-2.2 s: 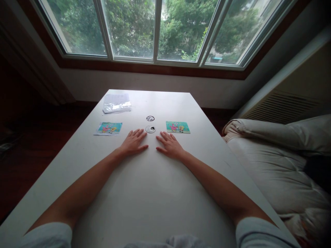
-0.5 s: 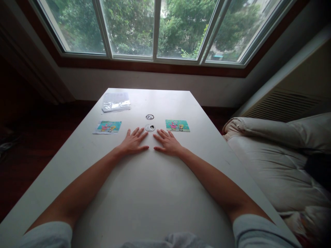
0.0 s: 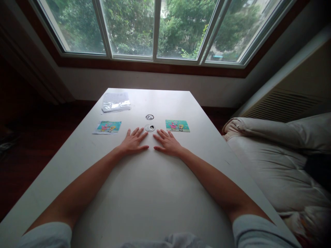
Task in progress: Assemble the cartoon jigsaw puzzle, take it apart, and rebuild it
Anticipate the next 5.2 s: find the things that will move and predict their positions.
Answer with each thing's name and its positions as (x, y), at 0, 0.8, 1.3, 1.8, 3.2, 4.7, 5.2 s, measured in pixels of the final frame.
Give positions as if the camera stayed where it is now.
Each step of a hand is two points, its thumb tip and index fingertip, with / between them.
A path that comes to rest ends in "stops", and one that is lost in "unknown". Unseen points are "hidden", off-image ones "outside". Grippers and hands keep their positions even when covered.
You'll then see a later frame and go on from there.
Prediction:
small cartoon jigsaw puzzle: (177, 126) (177, 126) (177, 126) (177, 126) (177, 125) (166, 133) (165, 134)

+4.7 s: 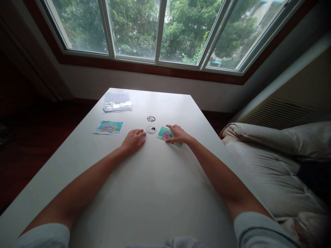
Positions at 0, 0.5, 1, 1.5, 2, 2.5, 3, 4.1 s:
small cartoon jigsaw puzzle: (169, 136) (168, 136) (158, 139) (151, 140) (149, 136) (148, 137) (147, 138) (143, 137)
left hand: (144, 140)/(147, 134) (145, 140)/(147, 134) (145, 138)/(147, 134) (145, 138)/(146, 131) (145, 138)/(145, 130) (145, 138)/(145, 129) (142, 136)/(144, 127) (135, 129)/(136, 123)
right hand: (167, 142)/(167, 125) (166, 141)/(165, 129) (158, 144)/(158, 134) (151, 148)/(149, 138) (151, 140)/(151, 131) (151, 139)/(150, 130) (152, 137)/(146, 130) (153, 134)/(155, 135)

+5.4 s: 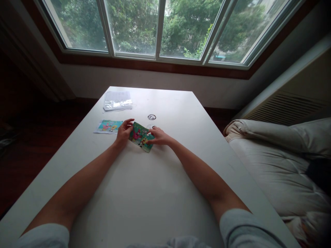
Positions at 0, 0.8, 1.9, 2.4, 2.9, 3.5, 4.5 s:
right hand: (147, 143)/(147, 135) (144, 131)/(143, 128) (144, 128)/(143, 127) (145, 131)/(144, 129) (145, 131)/(142, 130) (142, 134)/(141, 132) (144, 132)/(141, 130)

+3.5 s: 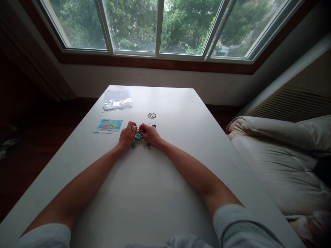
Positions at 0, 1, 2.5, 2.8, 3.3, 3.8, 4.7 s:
left hand: (136, 127)/(137, 126) (134, 130)/(137, 124) (137, 131)/(141, 130) (137, 131)/(140, 130) (141, 135)/(142, 131) (139, 132)/(140, 131) (139, 129)/(140, 127)
right hand: (140, 132)/(139, 131) (143, 131)/(140, 129) (151, 140)/(151, 137) (145, 136)/(145, 135) (143, 131)/(143, 130) stops

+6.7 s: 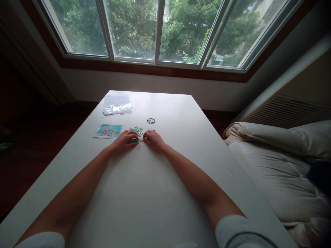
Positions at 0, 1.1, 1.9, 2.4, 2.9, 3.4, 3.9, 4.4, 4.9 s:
left hand: (136, 144)/(139, 141) (136, 134)/(139, 132) (136, 134)/(141, 130) (140, 130)/(139, 132) (140, 131)/(140, 131) (139, 131)/(138, 134) (140, 131)/(138, 134) (140, 131)/(139, 133) (140, 131)/(139, 131)
right hand: (144, 139)/(144, 139) (144, 138)/(143, 138) (145, 135)/(145, 136) (145, 135)/(145, 136) (145, 134)/(143, 128) (142, 131)/(141, 132) (143, 132)/(144, 135) stops

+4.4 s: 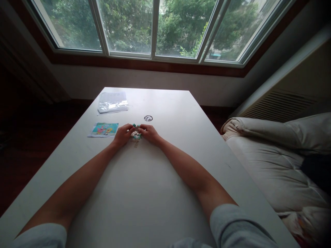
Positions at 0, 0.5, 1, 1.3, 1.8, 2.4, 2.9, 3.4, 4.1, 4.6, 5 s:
left hand: (135, 128)/(134, 131) (135, 129)/(134, 129) (134, 130)/(135, 129) (133, 130)/(133, 131) (132, 128)/(132, 129) (134, 128)/(135, 130) (134, 128)/(135, 129) (134, 129)/(135, 131) (133, 129)/(132, 131) (130, 136)/(132, 134) (131, 132)/(131, 134)

